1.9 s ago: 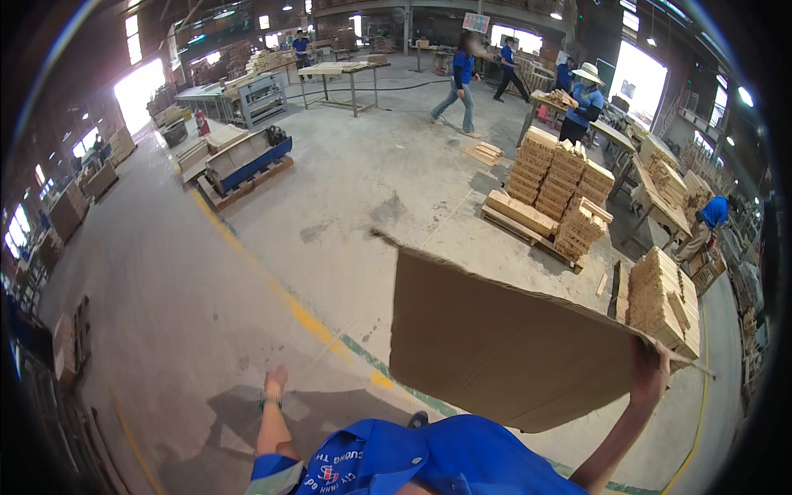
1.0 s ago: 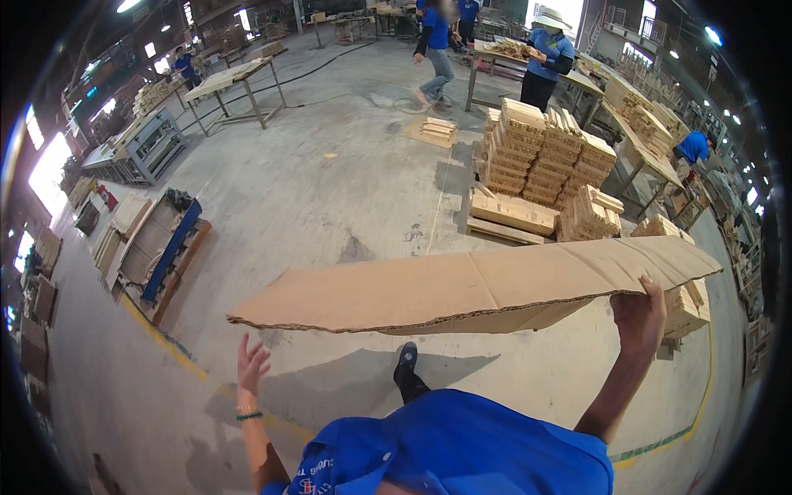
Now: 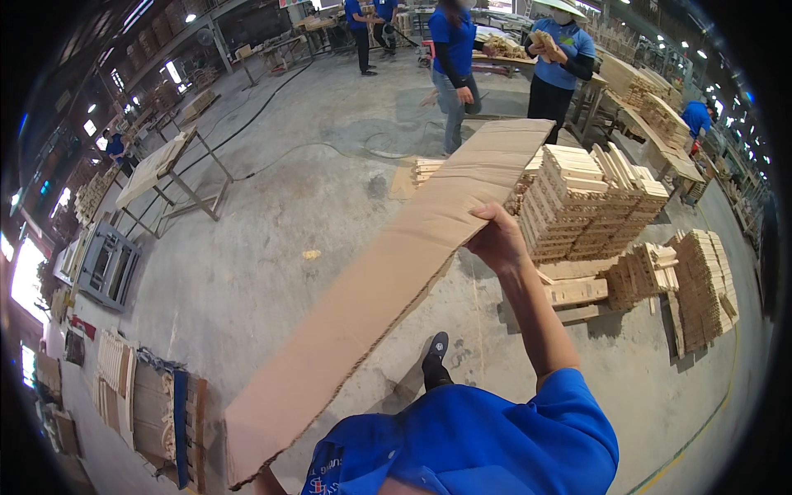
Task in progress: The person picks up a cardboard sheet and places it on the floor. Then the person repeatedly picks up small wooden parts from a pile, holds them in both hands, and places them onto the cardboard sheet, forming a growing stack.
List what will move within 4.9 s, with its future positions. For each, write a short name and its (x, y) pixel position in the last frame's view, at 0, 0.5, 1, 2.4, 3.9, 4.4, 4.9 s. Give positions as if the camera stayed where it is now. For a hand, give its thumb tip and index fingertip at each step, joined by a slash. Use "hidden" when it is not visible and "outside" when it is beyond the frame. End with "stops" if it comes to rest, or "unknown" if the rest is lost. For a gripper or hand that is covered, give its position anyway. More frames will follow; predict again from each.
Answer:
large brown cardboard sheet: (377, 291) (352, 171) (368, 190) (384, 169) stops
left hand: (247, 403)/(263, 389) (218, 276)/(227, 264) (293, 222)/(300, 226) (381, 230)/(384, 235) (451, 175)/(450, 180) (469, 163)/(470, 165) (513, 146)/(515, 144)
right hand: (481, 206)/(454, 195) (386, 126)/(376, 127) (389, 213)/(386, 220) (438, 261)/(437, 262) unknown

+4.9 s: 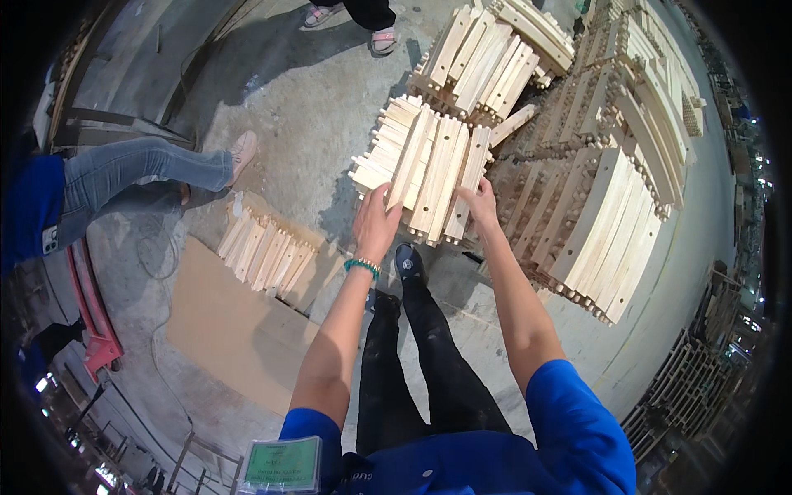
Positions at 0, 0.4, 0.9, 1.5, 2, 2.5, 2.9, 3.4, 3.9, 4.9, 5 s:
bunch of curved wooden slats: (439, 173) (433, 179) (425, 192) (383, 211) (349, 235) (308, 271) (304, 291) (312, 326) (299, 349) (276, 321) (282, 314)
left hand: (399, 205)/(387, 185) (420, 192)/(409, 183) (424, 213)/(426, 202) (380, 241)/(381, 228) (361, 267)/(352, 241) (328, 300)/(331, 273) (309, 335)/(312, 294) (317, 343)/(301, 336) (297, 350)/(302, 346) (293, 323)/(300, 325) (301, 319)/(306, 321)
right hand: (461, 188)/(475, 177) (459, 188)/(464, 184) (454, 203)/(447, 191) (417, 231)/(406, 208) (388, 256)/(375, 229) (347, 275)/(331, 243) (344, 266)/(323, 250) (328, 321)/(315, 305) (297, 345)/(297, 323) (347, 301)/(342, 297) (349, 296)/(344, 292)

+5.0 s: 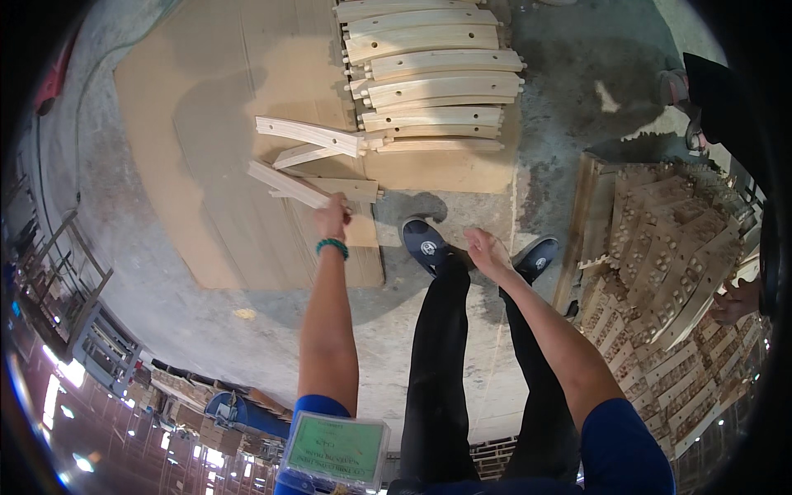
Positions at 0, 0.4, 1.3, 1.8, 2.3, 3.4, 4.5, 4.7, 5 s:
bunch of curved wooden slats: (312, 162) (320, 159) (313, 179) (303, 182) stops
bunch of curved wooden slats: hidden hidden hidden (693, 291) (702, 284) (666, 338) (745, 372) hidden hidden
left hand: (335, 194)/(339, 202) (364, 194)/(367, 188) (356, 190)/(331, 189) (473, 285)/(464, 267) (610, 310)/(604, 285) (656, 377)/(644, 372) unknown
right hand: (462, 239)/(456, 225) (334, 151)/(319, 124) (481, 246)/(477, 227) (705, 300)/(722, 297) (689, 293)/(694, 287) (655, 358)/(643, 336) (720, 405)/(724, 359) unknown

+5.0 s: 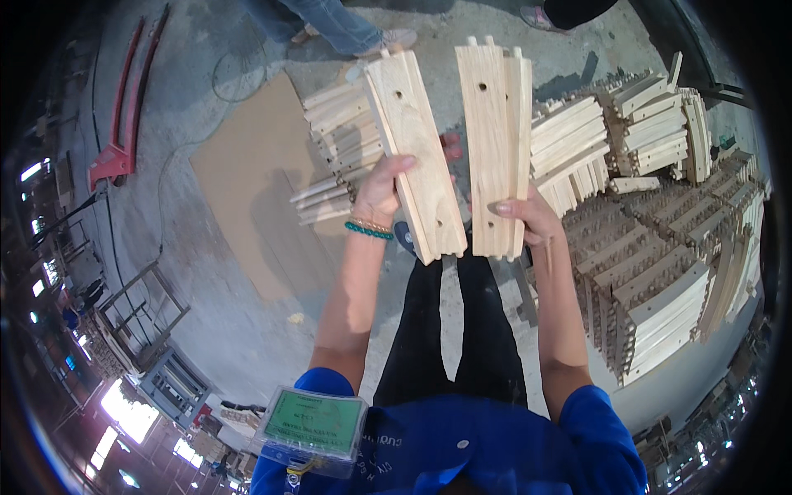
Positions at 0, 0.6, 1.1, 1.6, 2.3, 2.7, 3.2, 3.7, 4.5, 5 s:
bunch of curved wooden slats: (452, 155) (420, 178) (385, 185) (358, 198) (339, 255) (335, 259) (312, 267) (314, 255) (318, 214) (325, 203)
left hand: (414, 158)/(441, 131) (363, 179)/(397, 142) (329, 196)/(355, 154) (317, 220)/(342, 181) (316, 262)/(325, 253) (310, 274)/(319, 267) (293, 280)/(300, 256) (294, 263)/(302, 256) (320, 223)/(321, 229) (318, 214)/(328, 223)
right hand: (501, 204)/(482, 169) (486, 191)/(449, 175) (470, 177)/(426, 178) (377, 194)/(378, 164) (349, 244)/(357, 218) (347, 220)/(342, 197) (310, 257)/(308, 250) (303, 251)/(309, 243) (410, 218)/(409, 210) (350, 177)/(355, 182)

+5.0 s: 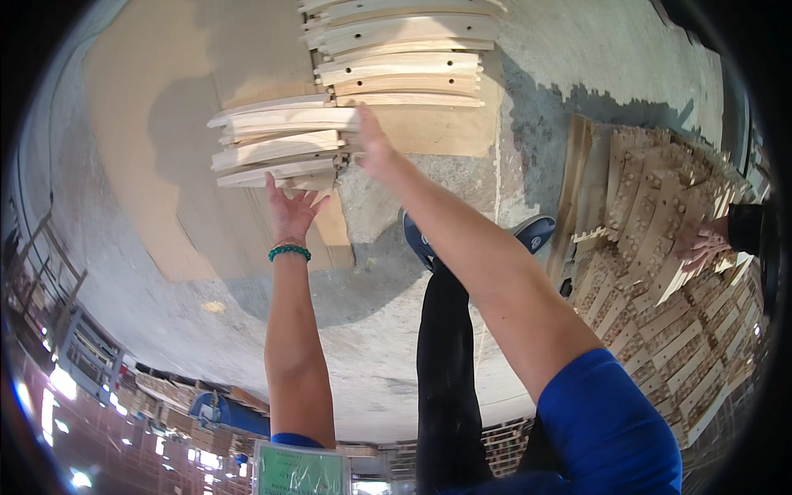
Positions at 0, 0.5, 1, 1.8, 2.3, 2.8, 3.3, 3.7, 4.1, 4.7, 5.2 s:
bunch of curved wooden slats: (282, 146) (262, 147) stops
bunch of curved wooden slats: hidden hidden (703, 220) (705, 244) (738, 316) hidden hidden hidden (749, 367) (747, 361) (739, 378)
left hand: (268, 170)/(280, 183) (300, 237)/(312, 228) (505, 324)/(488, 298) (647, 313)/(626, 282) (739, 335)/(728, 295) unknown
right hand: (356, 106)/(354, 115) (397, 203)/(395, 201) (673, 267)/(700, 264) (693, 259)/(702, 250) (729, 365)/(729, 306) unknown

